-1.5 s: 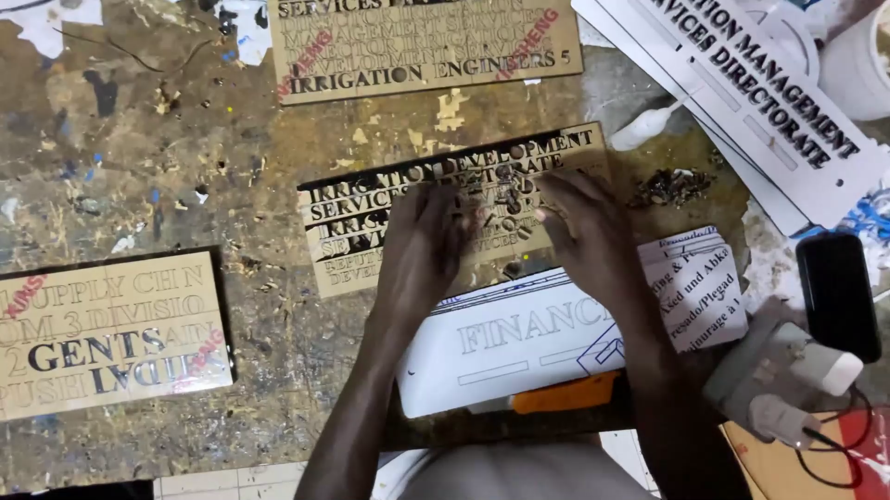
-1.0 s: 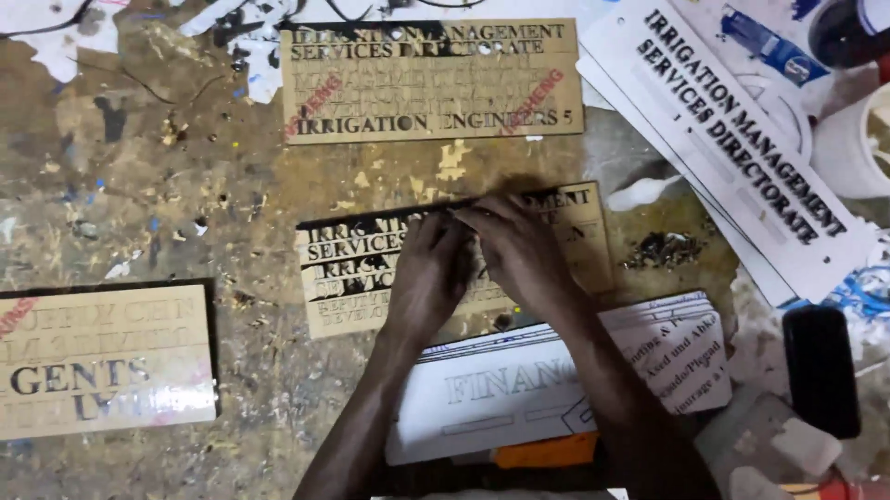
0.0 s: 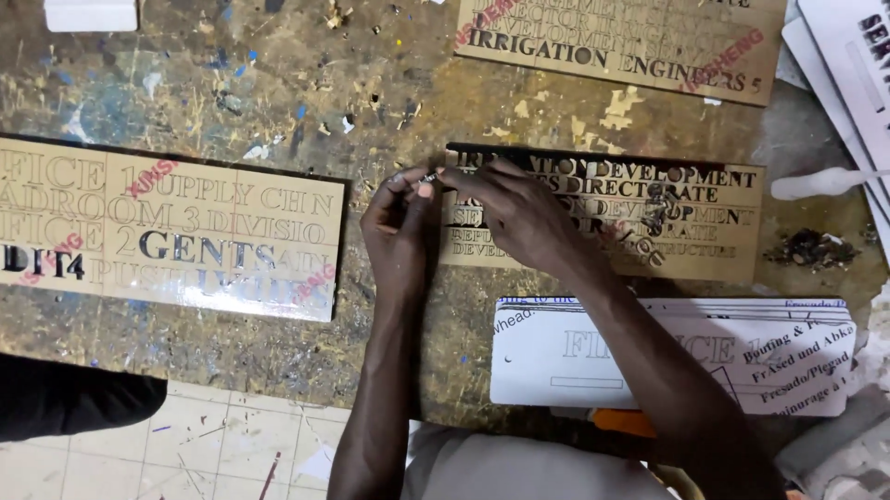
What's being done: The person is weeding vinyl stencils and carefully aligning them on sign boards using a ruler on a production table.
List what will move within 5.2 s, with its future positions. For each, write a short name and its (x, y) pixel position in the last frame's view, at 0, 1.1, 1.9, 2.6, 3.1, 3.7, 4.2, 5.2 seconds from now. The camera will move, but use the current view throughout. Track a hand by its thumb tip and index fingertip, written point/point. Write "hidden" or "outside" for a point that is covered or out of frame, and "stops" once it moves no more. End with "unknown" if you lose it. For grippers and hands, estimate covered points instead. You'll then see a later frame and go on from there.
left hand: (428, 183)/(424, 165) (430, 183)/(428, 167) (446, 186)/(446, 164) (444, 197)/(434, 171) (450, 194)/(439, 183) (456, 198)/(459, 188) (445, 211)/(448, 175) (445, 193)/(461, 178)
right hand: (487, 204)/(439, 164) (485, 203)/(460, 165) (501, 190)/(479, 163) (516, 198)/(506, 184) (507, 210)/(495, 193) (522, 211)/(514, 190) (523, 263)/(509, 236) (506, 202)/(493, 194)

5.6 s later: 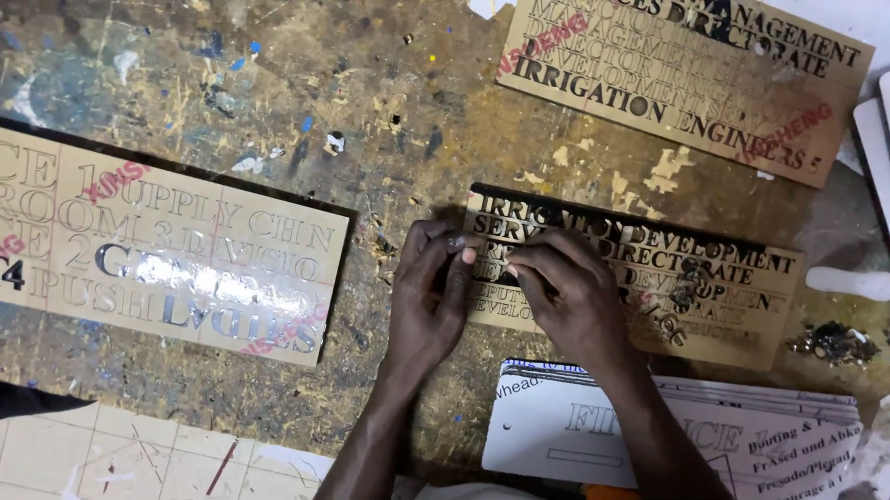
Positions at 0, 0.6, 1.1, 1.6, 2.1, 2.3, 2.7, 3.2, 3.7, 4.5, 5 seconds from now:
small cut-out letter: hidden hidden (517, 256) (505, 273) (534, 258) (556, 256) (529, 278) (607, 287) (672, 290) (616, 328) (525, 276)
left hand: (466, 251)/(485, 236) (467, 249)/(486, 237) (479, 261)/(481, 234) (488, 273)/(486, 243) (488, 271)/(486, 243) (487, 272)/(486, 249) (512, 276)/(511, 256) (599, 295)/(602, 230) (490, 252)/(487, 239) (473, 245)/(476, 239) (462, 241)/(467, 229)
right hand: (517, 263)/(510, 261) (518, 264)/(508, 246) (538, 266)/(518, 245) (521, 278)/(511, 257) (555, 272)/(546, 253) (568, 269)/(564, 255) (550, 289)/(539, 267) (626, 304)/(610, 280) (686, 303)/(681, 279) (624, 333)/(614, 311) (529, 288)/(526, 273)

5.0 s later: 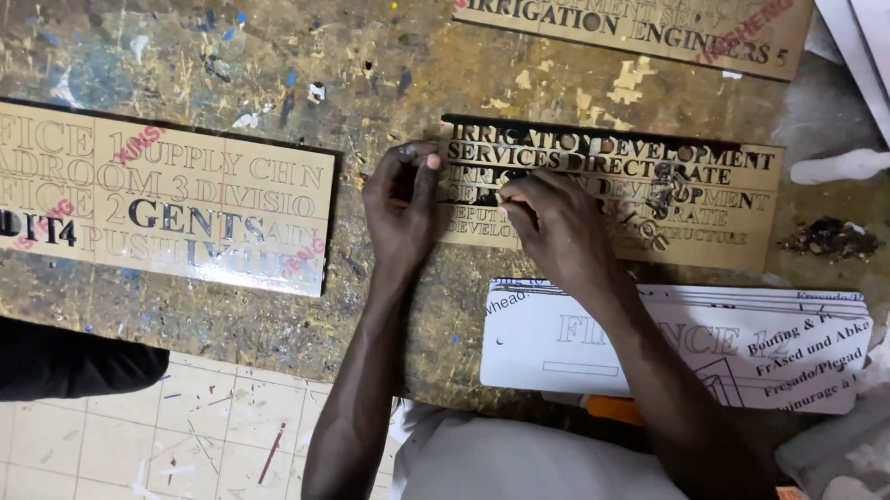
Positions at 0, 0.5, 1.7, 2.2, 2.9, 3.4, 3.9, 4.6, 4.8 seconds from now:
left hand: (434, 159)/(437, 148) (442, 157)/(445, 150) (478, 182)/(481, 175) (472, 178)/(476, 171) (445, 157)/(453, 148) (443, 161)/(445, 141) (455, 161)/(460, 154) stops
right hand: (507, 207)/(502, 193) (511, 203)/(500, 188) (657, 225)/(647, 210) (616, 231)/(615, 207) (554, 208)/(551, 185) (582, 191)/(576, 166) (591, 218)/(583, 204) (520, 206)/(517, 192) (536, 212)/(519, 202)

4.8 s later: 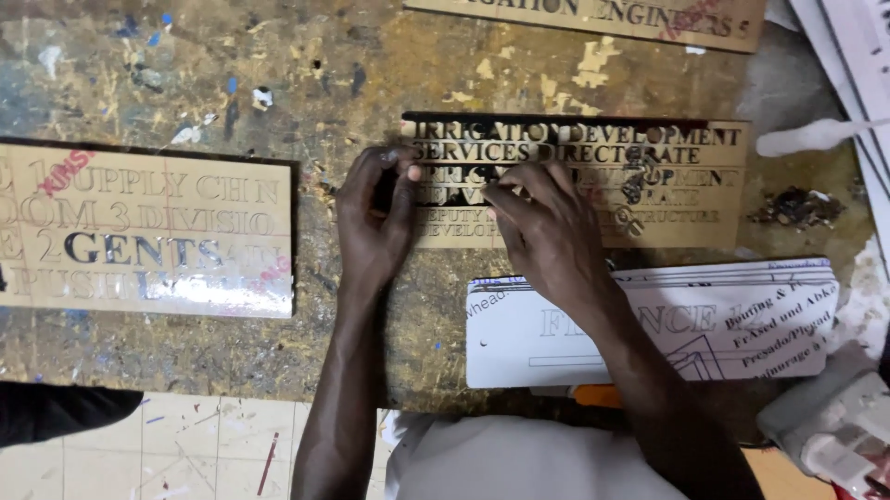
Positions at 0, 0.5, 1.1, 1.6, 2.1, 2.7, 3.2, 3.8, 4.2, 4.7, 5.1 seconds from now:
left hand: (415, 164)/(417, 158) (432, 167)/(432, 168) (423, 171)/(423, 167) (415, 167)/(419, 161) (417, 168)/(423, 160) (434, 182)/(442, 181) (532, 199)/(533, 189) (508, 189)/(550, 187) (512, 165)/(532, 165) (530, 197)/(530, 195) (523, 190)/(532, 181)
right hand: (504, 208)/(487, 200) (639, 233)/(629, 212) (581, 216)/(572, 198) (537, 215)/(526, 191) (624, 185)/(608, 160) (593, 185)/(584, 161) (622, 197)/(616, 170) (619, 202)/(614, 178) (623, 202)/(615, 178) (633, 206)/(628, 180) (648, 200)/(641, 173)

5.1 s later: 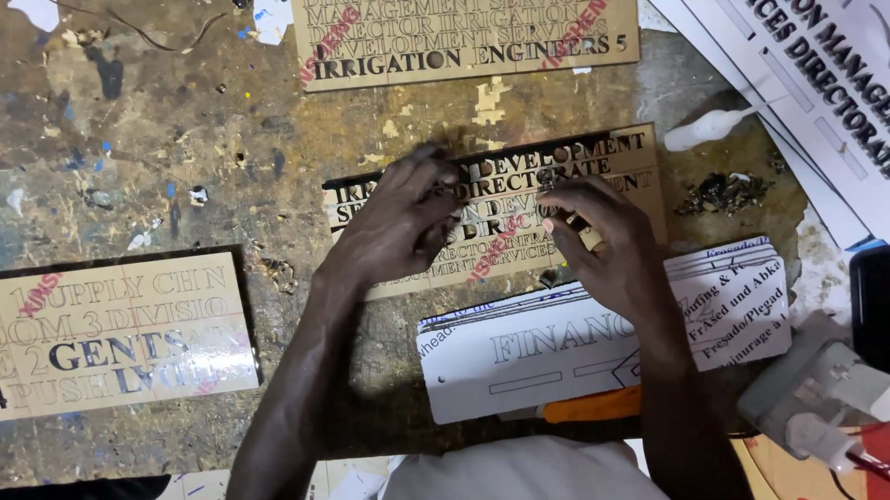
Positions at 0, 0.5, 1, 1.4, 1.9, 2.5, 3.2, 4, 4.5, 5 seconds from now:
small cut-out letter: hidden hidden (440, 312) (461, 330) (628, 225) (588, 197) (566, 189) (573, 183) (570, 214) (544, 242)
left hand: (447, 229)/(452, 219) (354, 231)/(354, 219) (373, 261)/(402, 253) (401, 266)/(429, 259) (572, 218)/(574, 168) (563, 182)/(571, 169) (553, 178)/(560, 171) (557, 180)/(560, 170) (554, 223)/(562, 194) (539, 250)/(538, 216)
right hand: (552, 220)/(536, 198) (545, 221)/(538, 198) (442, 324)/(432, 297) (473, 326)/(457, 303) (628, 237)/(631, 213) (593, 199)/(586, 177) (581, 198)/(561, 181) (586, 190)/(573, 165) (589, 215)/(578, 197) (559, 247)/(544, 223)

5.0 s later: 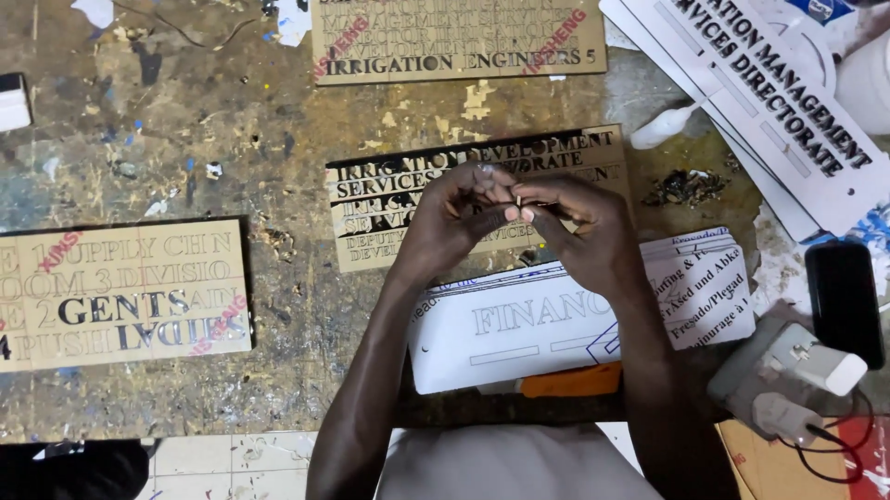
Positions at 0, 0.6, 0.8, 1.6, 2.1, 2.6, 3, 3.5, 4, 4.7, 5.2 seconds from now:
small cut-out letter: (519, 203) (500, 192) (489, 187) (462, 194) (433, 196) (432, 194) (433, 193) hidden hidden hidden hidden
small cut-out letter: hidden hidden hidden hidden hidden hidden hidden hidden (537, 188) (483, 207) (443, 212)
left hand: (515, 211)/(514, 180) (496, 188)/(493, 160) (485, 187)/(480, 157) (350, 166)/(348, 152) (349, 167)/(348, 155) (349, 167)/(350, 156) (351, 168)/(351, 157) (361, 172)/(357, 162) (381, 183)/(379, 171) (415, 203)/(416, 184) (434, 214)/(437, 196)
right hand: (532, 208)/(519, 184) (513, 197)/(502, 173) (505, 196)/(488, 173) (477, 203)/(458, 186) (445, 198)/(426, 184) (443, 201)/(429, 189) (445, 201)/(431, 189) (461, 195)/(440, 180) (547, 193)/(532, 176) (491, 215)/(488, 205) (455, 217)/(449, 208)

